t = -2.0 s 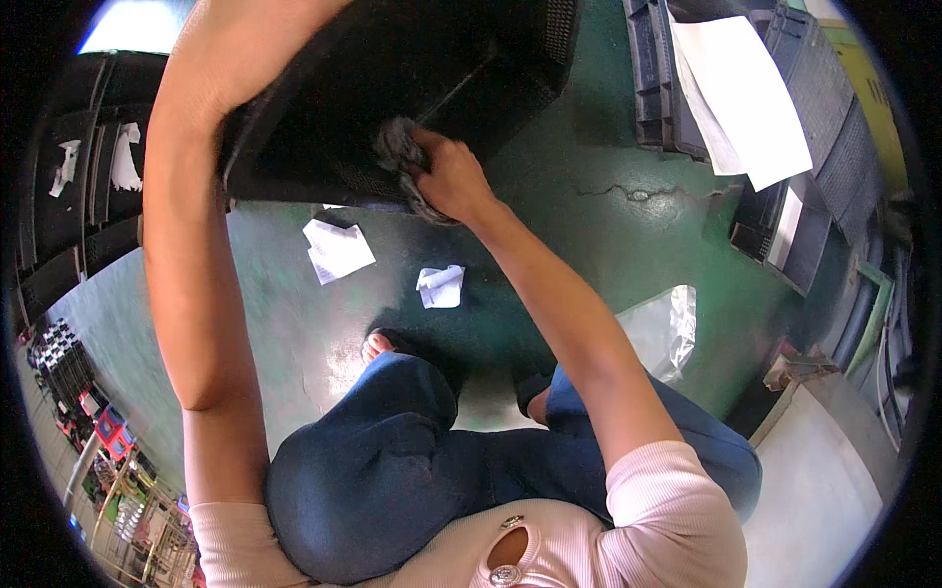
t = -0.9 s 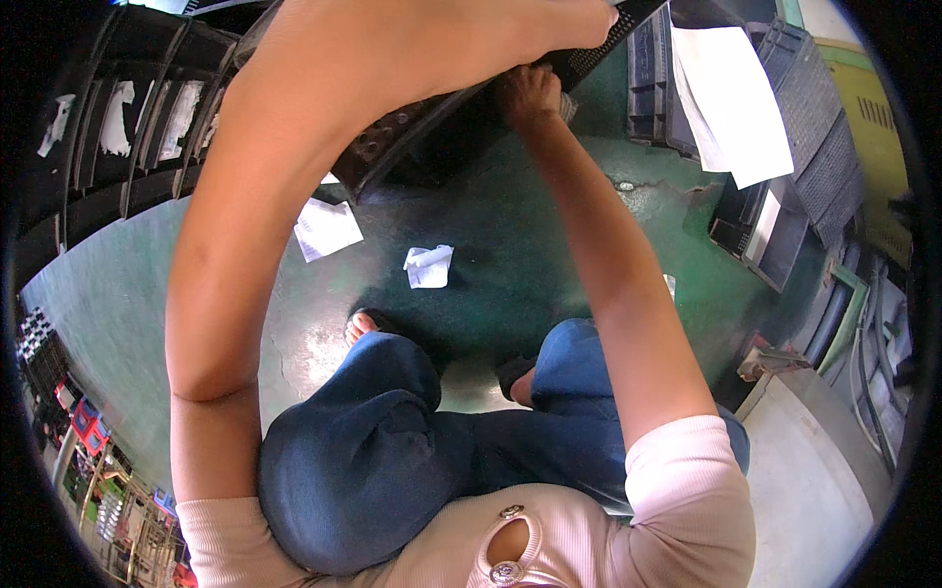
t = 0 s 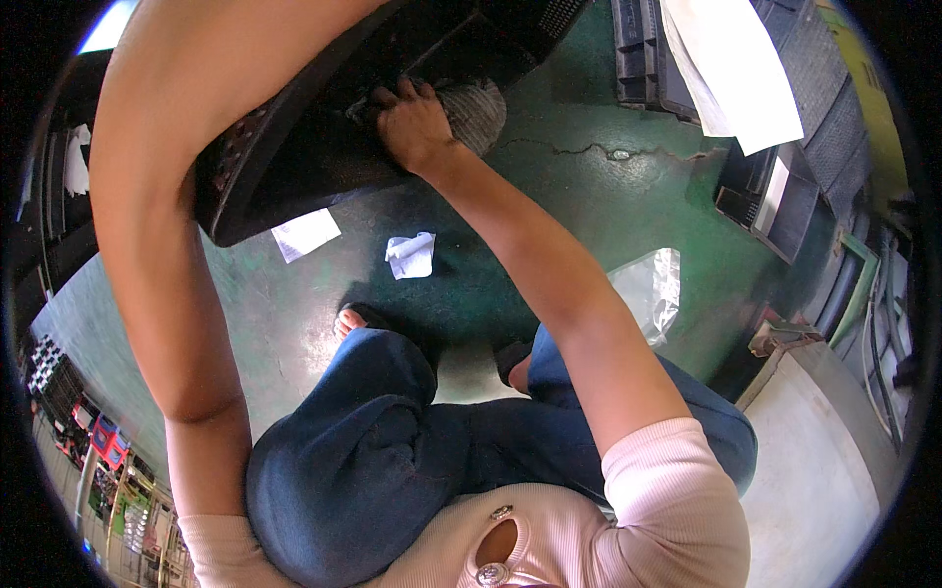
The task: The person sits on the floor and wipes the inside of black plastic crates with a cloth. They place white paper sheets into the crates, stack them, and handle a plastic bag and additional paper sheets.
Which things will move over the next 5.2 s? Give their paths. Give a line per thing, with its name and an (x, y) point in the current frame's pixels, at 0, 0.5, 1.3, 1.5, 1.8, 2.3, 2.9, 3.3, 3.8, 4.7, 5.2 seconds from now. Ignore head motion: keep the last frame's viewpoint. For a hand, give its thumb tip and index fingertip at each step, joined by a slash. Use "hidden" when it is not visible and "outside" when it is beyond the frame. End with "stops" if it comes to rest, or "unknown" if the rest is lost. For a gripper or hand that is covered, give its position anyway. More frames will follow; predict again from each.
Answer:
black plastic crate: (390, 103) (359, 108) (400, 128) (379, 139) (367, 107) (429, 21) (394, 34) (434, 69) (426, 72) (329, 66) (307, 70)
gray striped cloth: (459, 118) (519, 135) (433, 143) (458, 129) (460, 145) (455, 152) (456, 135) (472, 128) (456, 133) (374, 7) (335, 50)
left hand: (432, 13)/outside (462, 24)/outside (546, 42)/outside (538, 35)/outside (554, 2)/outside (571, 45)/outside outside outside outside unknown
right hand: (382, 126)/(378, 120) (459, 169)/(462, 162) (419, 132)/(422, 125) (461, 90)/(465, 82) (473, 95)/(463, 70) (480, 41)/(486, 28) (449, 102)/(442, 91) (412, 82)/(423, 70) (352, 116)/(353, 101) outside (209, 106)/(166, 96)

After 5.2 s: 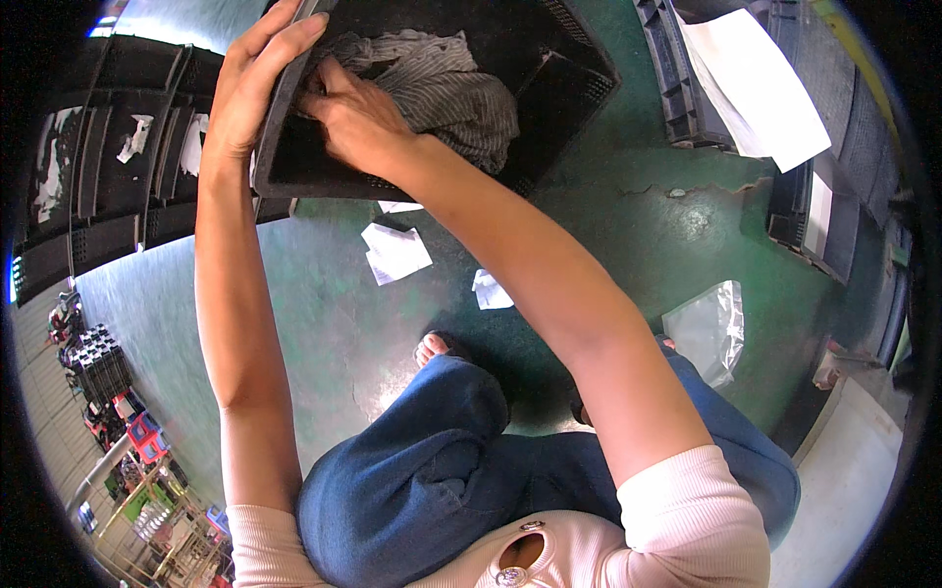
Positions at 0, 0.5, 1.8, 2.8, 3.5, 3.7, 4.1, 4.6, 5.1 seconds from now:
black plastic crate: (434, 96) (460, 127) (547, 117) stops
gray striped cloth: (437, 96) (485, 131) (531, 124) (551, 355) (543, 351) (550, 352) (547, 368) (554, 363) (565, 357)
white paper sheet with dark marks: (761, 85) (761, 85) (761, 85) (761, 85) (788, 87) (740, 37) (574, 138) (543, 130) outside
left hand: (313, 27)/outside (298, 74)/(316, 47) (541, 170)/(518, 77) (527, 385)/(576, 329) (511, 372)/(558, 319) (521, 370)/(569, 320) (516, 382)/(570, 335) (513, 379)/(569, 335) (526, 378)/(581, 332)
right hand: (330, 126)/(292, 110) (401, 164)/(370, 164) (596, 192)/(583, 94) (804, 144)/(810, 152) (822, 105)/(831, 95) (685, 49)/(660, 0) (445, 133)/(458, 107) (517, 174)/(518, 119) (656, 144)/(685, 115)

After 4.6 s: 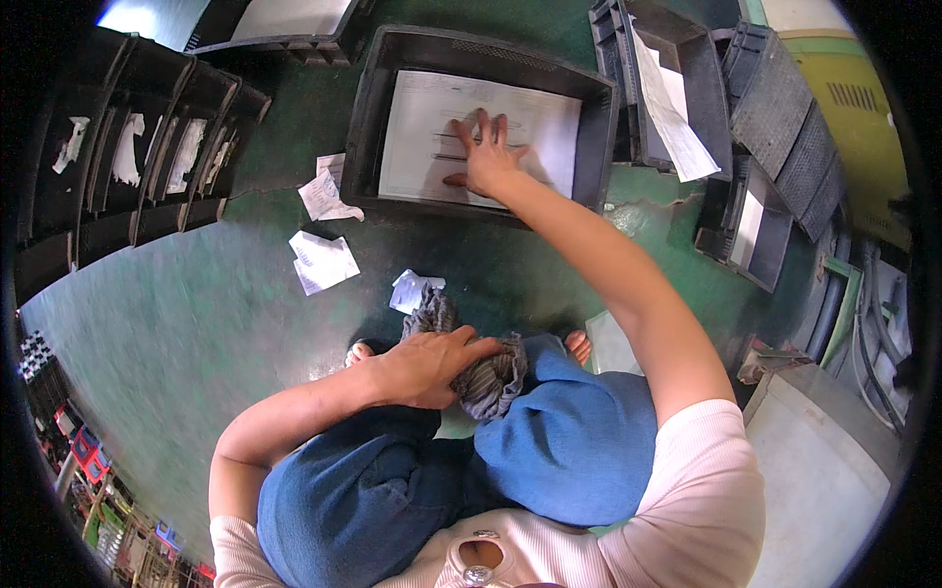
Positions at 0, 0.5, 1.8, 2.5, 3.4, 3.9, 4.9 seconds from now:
black plastic crate: (480, 132) (482, 130) outside outside outside outside outside
gray striped cloth: (483, 370) (493, 364) (492, 230) (492, 230) (492, 230) (492, 230) (502, 232)
white paper sheet with dark marks: (480, 141) outside stops
black plastic crate: (745, 225) (745, 225) (745, 225) (745, 225) (745, 225) (745, 225) (789, 309)
left hand: (446, 391)/(499, 347) (458, 388)/(510, 345) (435, 128)/(436, 93) outside (185, 278)/(192, 279) (244, 247)/(251, 244) (457, 253)/(492, 237)
right hand: (448, 182)/(454, 126) (591, 161)/(625, 135) outside (682, 41)/(673, 43) outside (542, 121)/(550, 71) (839, 378)/(838, 362)

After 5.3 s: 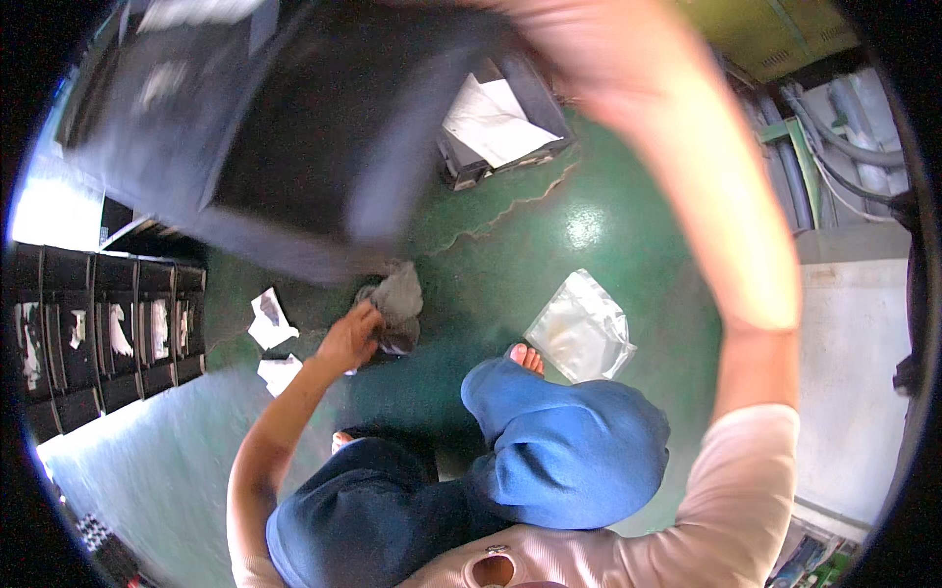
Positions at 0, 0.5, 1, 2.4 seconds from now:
gray striped cloth: (391, 306) (422, 382) (408, 373) (399, 376)
black plastic crate: (287, 132) (316, 230) (343, 243) (325, 237)
plain white paper sheet: (598, 154) (598, 154) (341, 247) (535, 102)
left hand: (374, 344)/(379, 326) (412, 419)/(421, 403) (395, 408)/(406, 379) (336, 340)/(318, 317)
right hand: (392, 41)/outside (375, 322)/(364, 307) (358, 227)/(351, 206) (552, 98)/(591, 110)

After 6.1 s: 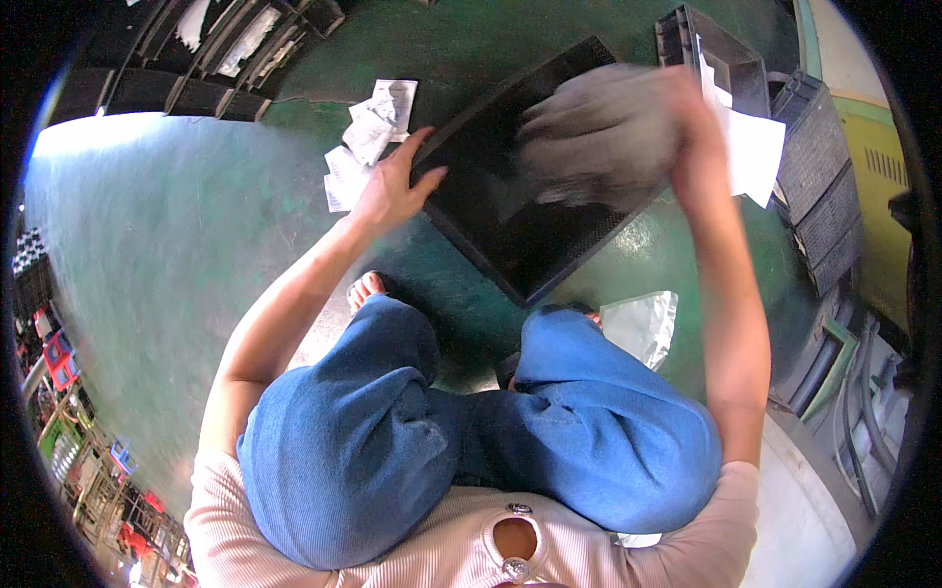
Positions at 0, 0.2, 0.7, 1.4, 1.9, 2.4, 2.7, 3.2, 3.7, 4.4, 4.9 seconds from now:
gray striped cloth: (601, 135) (523, 139) (562, 148) (500, 118) (542, 211) (533, 200) (518, 180) (585, 193) (539, 89) hidden hidden
black plastic crate: (530, 169) (529, 160) (533, 153) (538, 155) (533, 158) (537, 159) (547, 157) (550, 156) (531, 75) (604, 126) (640, 105)
left hand: (429, 148)/(426, 124) (429, 92)/(401, 54) (452, 90)/(431, 69) (459, 77)/(441, 64) (464, 82)/(449, 66) (457, 86)/(445, 62) (466, 88)/(454, 62) (474, 74)/(460, 40) outside (729, 114)/(743, 39) (728, 87)/(749, 20)
right hand: (668, 104)/(655, 94) (583, 178)/(581, 138) (565, 168)/(576, 140) (519, 133)/(507, 112) (557, 245)/(541, 218) (552, 231)/(531, 213) (507, 197)/(491, 168) (605, 193)/(608, 160) (583, 94)/(579, 61) (577, 118)/(575, 98) (613, 47)/(625, 26)

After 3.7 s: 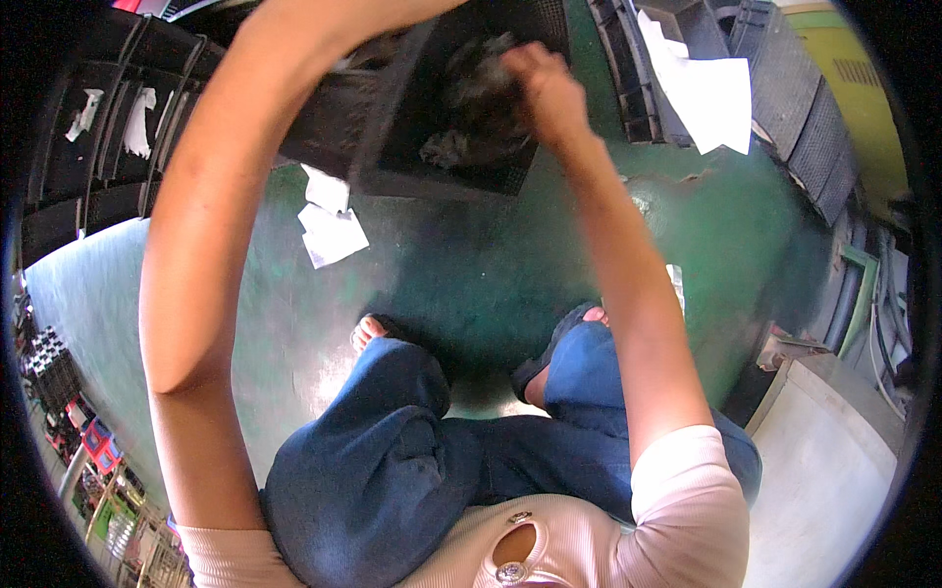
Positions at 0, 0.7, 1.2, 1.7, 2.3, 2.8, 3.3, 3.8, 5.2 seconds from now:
gray striped cloth: (478, 100) hidden hidden hidden hidden hidden hidden (580, 115) (559, 168)
black plastic crate: (434, 103) (509, 137) (540, 100) (527, 65) (566, 37) outside (486, 17) (493, 127) (502, 134)
left hand: outside (649, 72)/outside (639, 42)/outside (618, 28)/outside (603, 39)/outside (569, 19)/outside outside (388, 116)/(370, 84) (407, 112)/(379, 87)
right hand: (525, 90)/(512, 59) (530, 115)/(522, 95) (536, 35)/(541, 9) (559, 66)/(543, 43) (577, 16)/outside (431, 143)/(427, 98) (504, 179)/(493, 158) (601, 97)/(619, 87) (579, 122)/(590, 121)

